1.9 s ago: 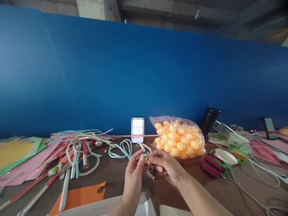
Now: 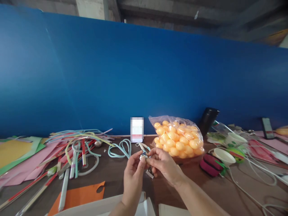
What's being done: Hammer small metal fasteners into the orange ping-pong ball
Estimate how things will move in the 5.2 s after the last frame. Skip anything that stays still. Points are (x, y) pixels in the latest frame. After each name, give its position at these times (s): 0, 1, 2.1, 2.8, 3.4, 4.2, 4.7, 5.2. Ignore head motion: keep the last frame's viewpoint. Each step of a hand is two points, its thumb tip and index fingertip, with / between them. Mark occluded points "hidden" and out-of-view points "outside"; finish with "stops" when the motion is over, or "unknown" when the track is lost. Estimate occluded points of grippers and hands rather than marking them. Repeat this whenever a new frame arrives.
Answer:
small hammer with wooden handle: hidden (184, 177) (166, 173) (165, 174) stops
right hand: (145, 157)/(149, 156) (196, 196)/(188, 187) (173, 186)/(167, 198) (171, 186)/(166, 197) (172, 185)/(162, 180) (175, 186)/(163, 179) (172, 188)/(161, 180) (172, 187)/(161, 183)

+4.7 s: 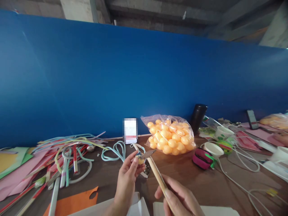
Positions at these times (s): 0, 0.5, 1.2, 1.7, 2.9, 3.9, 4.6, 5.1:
right hand: (162, 185)/(154, 178) (162, 184)/(154, 182) (162, 184)/(155, 186) (163, 185)/(154, 179) (164, 183)/(156, 176) (162, 189)/(152, 178) (163, 188)/(154, 178) (162, 191)/(152, 180)

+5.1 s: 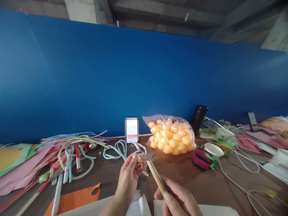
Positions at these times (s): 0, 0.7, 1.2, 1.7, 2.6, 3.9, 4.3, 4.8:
small hammer with wooden handle: (157, 176) (157, 175) (158, 174) (157, 175) (161, 172) (158, 174) stops
right hand: (163, 188)/(153, 178) (163, 186)/(154, 176) (163, 185)/(155, 175) (162, 185)/(154, 175) (167, 184)/(157, 173) (164, 185)/(155, 175) (163, 188)/(153, 177) (162, 188)/(153, 177)

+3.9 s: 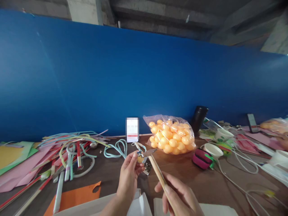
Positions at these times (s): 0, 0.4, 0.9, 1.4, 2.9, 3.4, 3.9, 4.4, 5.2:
small hammer with wooden handle: (159, 172) (157, 174) (157, 174) (159, 172) (158, 172) (170, 163) (179, 177) (177, 173) (174, 168)
right hand: (165, 183)/(156, 173) (164, 185)/(154, 175) (163, 185)/(154, 176) (163, 183)/(156, 173) (163, 183)/(155, 172) (175, 173)/(172, 161) (185, 188)/(179, 176) (163, 172)/(159, 175) (151, 167)/(148, 172)

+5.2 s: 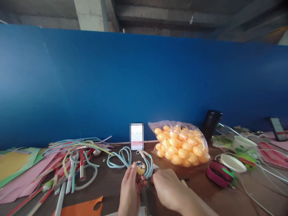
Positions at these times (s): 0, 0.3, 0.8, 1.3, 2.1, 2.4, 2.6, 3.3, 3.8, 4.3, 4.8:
right hand: (158, 183)/(154, 188) (154, 178)/(150, 180) (152, 177)/(151, 181) (156, 174)/(153, 176) (147, 162)/(148, 166) (146, 161)/(147, 166) (146, 162)/(146, 167) (143, 166)/(143, 168) (143, 166)/(146, 168) stops

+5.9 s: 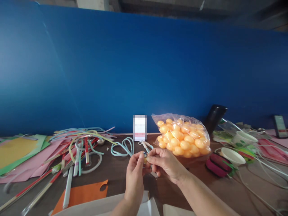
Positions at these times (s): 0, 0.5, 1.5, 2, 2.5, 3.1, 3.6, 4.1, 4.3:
small hammer with wooden handle: hidden hidden hidden (190, 186) (190, 186) (182, 169) (175, 173) (169, 177) (168, 178)
left hand: (143, 154)/(145, 155) (143, 154)/(144, 154) (144, 156)/(143, 154) (142, 153)/(144, 153) (141, 154)/(142, 153) (142, 154)/(143, 149) (146, 155)/(147, 150) stops
right hand: (147, 157)/(149, 158) (146, 157)/(149, 158) (146, 158)/(150, 158) (153, 154)/(154, 155) (202, 204)/(193, 192) (191, 182)/(186, 198) unknown

